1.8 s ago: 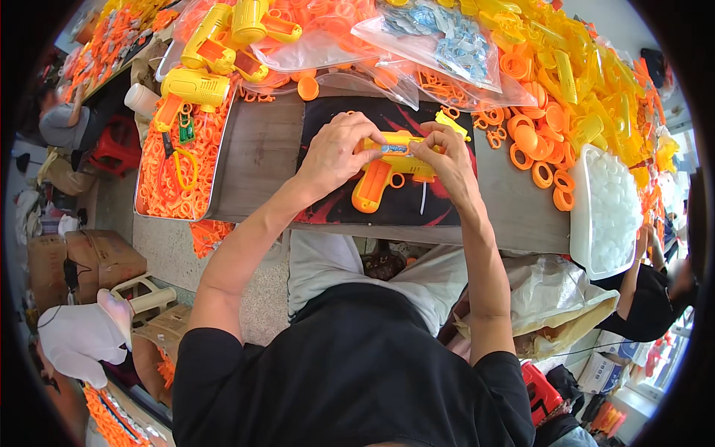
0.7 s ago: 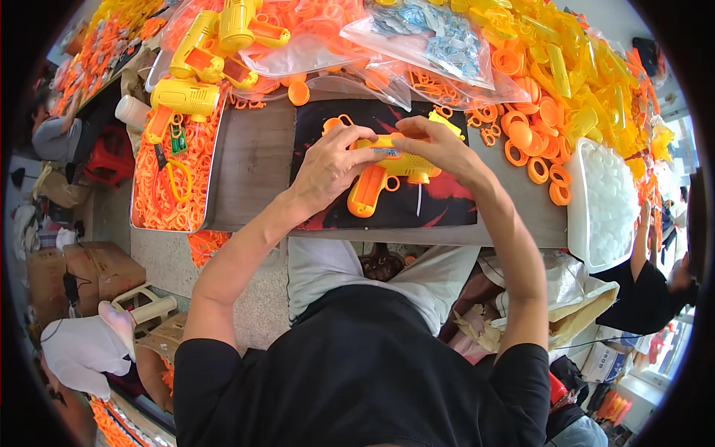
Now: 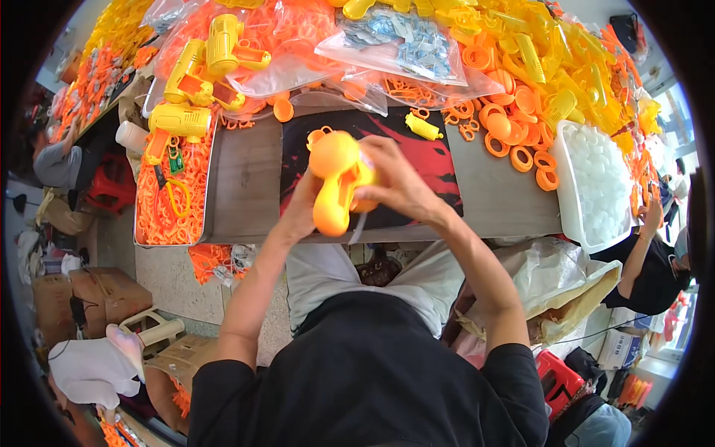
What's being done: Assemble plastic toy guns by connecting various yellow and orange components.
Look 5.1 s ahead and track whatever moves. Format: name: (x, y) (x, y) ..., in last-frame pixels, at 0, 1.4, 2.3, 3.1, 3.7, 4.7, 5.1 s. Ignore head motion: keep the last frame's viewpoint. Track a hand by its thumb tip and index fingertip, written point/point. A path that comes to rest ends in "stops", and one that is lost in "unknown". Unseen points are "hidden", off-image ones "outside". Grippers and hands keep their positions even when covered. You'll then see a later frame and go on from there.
yellow toy gun: (340, 179) (355, 183) (358, 183) (358, 183) (359, 179) (363, 183) (365, 183)
blue label sticker: hidden hidden (387, 103) (402, 119) (393, 164) (361, 174) (360, 174)
left hand: (338, 194)/(328, 147) (352, 177)/(347, 161) (379, 106)/(376, 86) (380, 126)/(386, 117) (349, 185)/(347, 168) (351, 187)/(346, 172) (349, 187)/(346, 174)
right hand: (362, 188)/(359, 149) (383, 132)/(384, 130) (397, 110)/(404, 112) (418, 116)/(412, 123) (405, 162)/(415, 167) (381, 174)/(371, 156) (367, 165)/(365, 156)

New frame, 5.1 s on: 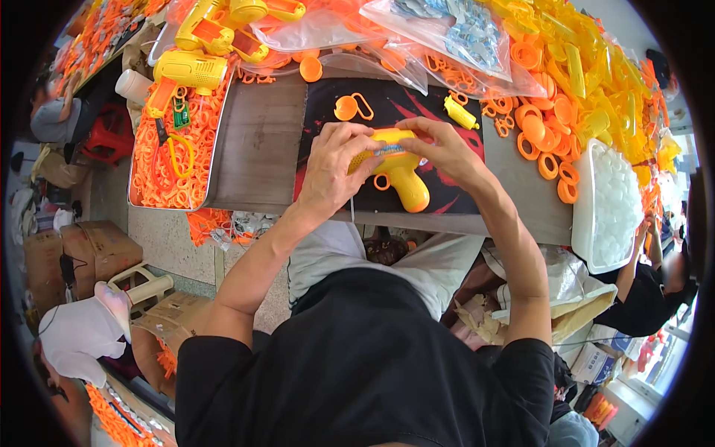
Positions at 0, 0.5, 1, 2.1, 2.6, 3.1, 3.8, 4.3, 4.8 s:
yellow toy gun: (391, 159) (445, 246) hidden hidden hidden hidden hidden hidden hidden
yellow toy gun: (255, 8) hidden hidden outside (308, 116) (439, 169) (436, 151) (430, 139) (435, 149)
blue label sticker: (390, 150) (454, 258) hidden hidden hidden hidden hidden hidden hidden
orange nozzle ring: hidden hidden hidden (549, 161) (544, 171) (461, 150) (451, 130) (459, 130) (450, 141)
left hand: (377, 162)/(377, 147) (297, 145)/(304, 135) (353, 154)/(360, 149) outside (305, 135)/(289, 80) (418, 187)/(426, 126) (422, 171)/(442, 101) (414, 164)/(428, 86) (417, 172)/(445, 98)
right hand: (399, 142)/(395, 130) (457, 275)/(488, 235) (563, 308)/(576, 306) (475, 168)/(478, 156) (530, 178)/(541, 174) (450, 148)/(449, 116) (430, 117)/(451, 131) (446, 128)/(436, 107) (441, 139)/(441, 121)

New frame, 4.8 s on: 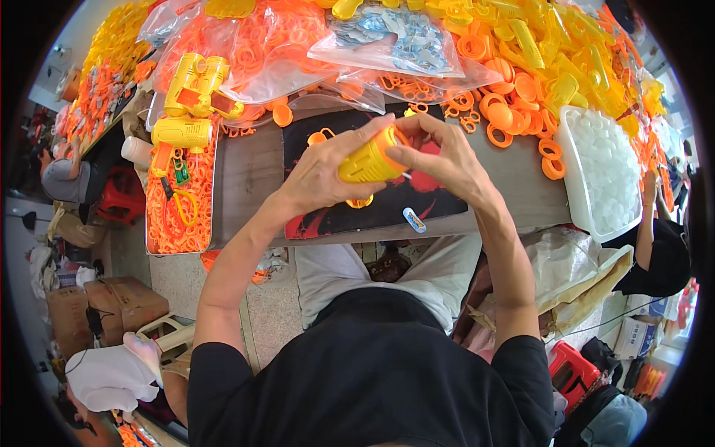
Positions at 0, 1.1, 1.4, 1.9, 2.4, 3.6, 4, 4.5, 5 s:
yellow toy gun: (369, 160) (382, 196) (383, 209) (316, 194) (293, 221) (322, 159) (350, 157) (338, 168) (360, 170)
orange nozzle ring: (392, 149) (411, 192) (407, 205) (297, 150) (264, 183) (286, 131) (313, 131) hidden hidden
left hand: (381, 185)/(386, 110) (385, 219)/(409, 155) (385, 231)/(411, 179) (303, 195)/(306, 151) (248, 203)/(292, 178) (334, 158)/(299, 130) (327, 180)/(278, 129) (349, 195)/(327, 154) (371, 194)/(353, 147)
right hand: (390, 149)/(394, 132) (393, 139)/(374, 152) (393, 167)/(375, 169) (400, 107)/(399, 103) (414, 82)/(404, 74) (344, 176)/(351, 139) (352, 196)/(363, 144) (492, 123)/(507, 104) (488, 117)/(497, 98)

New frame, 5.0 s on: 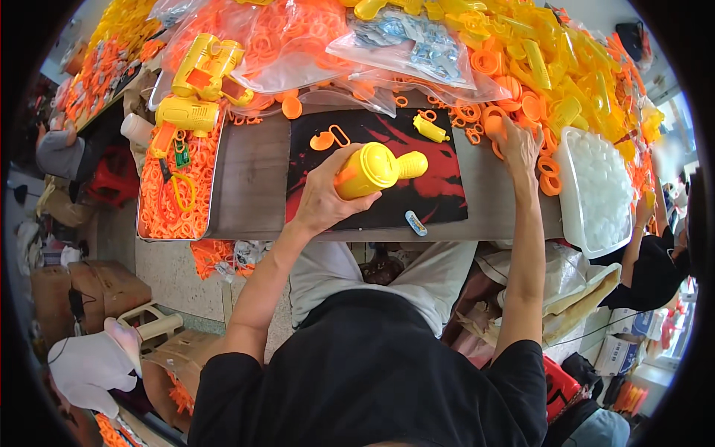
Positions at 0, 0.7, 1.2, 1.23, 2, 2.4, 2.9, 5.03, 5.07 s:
yellow toy gun: (370, 171) (371, 178) (357, 178) (359, 179) (384, 202) (391, 220) (287, 213) (370, 218) (370, 212)
orange dome cap: hidden hidden (476, 127) (476, 128) (402, 195) (343, 194) (274, 195) (390, 236) (391, 237)
orange dome cap: (495, 127) (476, 154) stops
left hand: (378, 195)/(365, 148) (378, 204)/(364, 153) (368, 205)/(353, 155) (368, 205)/(354, 155) (384, 223)/(396, 169) (390, 239)/(404, 193) (308, 229)/(273, 185) (369, 249)/(363, 182) (369, 248)/(351, 171)
right hand: (492, 132)/(503, 115) (490, 128)/(495, 121) (475, 136)/(480, 120) (478, 133)/(483, 118) (423, 170)/(403, 165) (384, 176)/(378, 180) (324, 143)/(320, 134) (407, 191)/(410, 207) (413, 193)/(416, 203)

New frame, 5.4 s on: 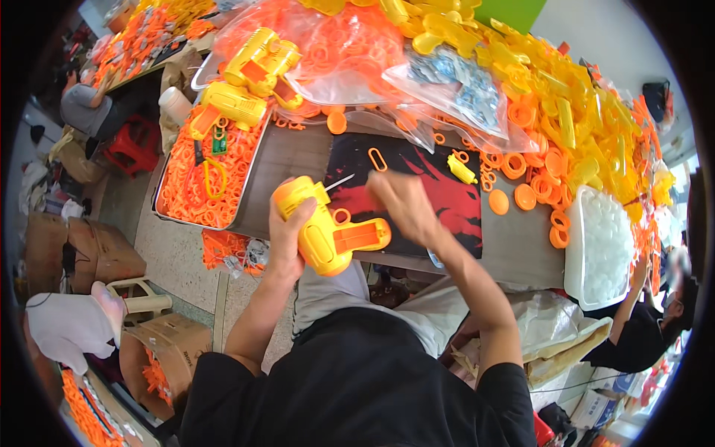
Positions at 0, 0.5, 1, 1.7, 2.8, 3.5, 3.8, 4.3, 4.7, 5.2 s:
yellow toy gun: (317, 228) (284, 254) (300, 244) (362, 212) (394, 188) (344, 196) (339, 203) (395, 201) (396, 203) (398, 207)
orange nozzle ring: (286, 188) (254, 222) (272, 209) (351, 162) (385, 162) (376, 177) (373, 183) hidden hidden hidden
orange dome cap: (335, 267) (298, 287) (313, 279) hidden hidden hidden hidden (373, 198) stops
thin orange collar ring: hidden hidden (392, 95) (407, 180) hidden hidden (364, 207) hidden hidden hidden
left hand: (311, 200)/(299, 181) (278, 233)/(270, 218) (295, 222)/(284, 203) (366, 187)/(352, 158) (408, 195)/(375, 144) (362, 200)/(343, 153) (334, 223)/(326, 174) (392, 212)/(393, 178) (391, 188)/(393, 180) (392, 186)/(395, 178)
right hand: (370, 192)/(375, 195) (383, 85)/(392, 58) (389, 98)/(390, 85) (408, 179)/(401, 166) (410, 185)/(400, 160) (404, 162)/(400, 164) (380, 163)/(393, 158) (404, 194)/(410, 189) (395, 183)/(400, 178) (398, 183)/(404, 178)

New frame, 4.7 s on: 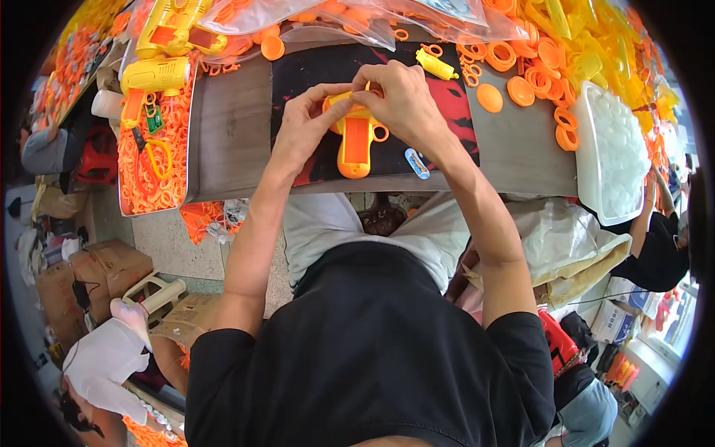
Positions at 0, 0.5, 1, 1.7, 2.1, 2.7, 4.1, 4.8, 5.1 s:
yellow toy gun: (357, 118) (362, 122) (366, 114) (372, 97) (377, 96) (377, 96) (353, 102) (361, 96) (363, 96)
blue label sticker: (417, 163) (417, 163) (417, 163) (417, 163) (431, 166) (420, 154) (358, 87) stops
orange dome cap: (324, 116) (326, 113) (328, 110) (330, 105) (331, 102) (331, 102) hidden hidden hidden
left hand: (349, 102)/(353, 93) (351, 100)/(355, 91) (350, 116)/(348, 86) (345, 89)/(349, 77) (361, 114)/(346, 84) (409, 168)/(415, 130) (354, 102)/(356, 83) (350, 109)/(360, 95) (350, 112)/(360, 95)
right hand: (354, 96)/(360, 88) (358, 94)/(365, 87) (355, 92)/(359, 89) (425, 116)/(431, 106) (434, 153)/(441, 155) (429, 156)/(420, 162) (376, 116)/(355, 97) (375, 86)/(379, 75) (370, 90)/(373, 74)

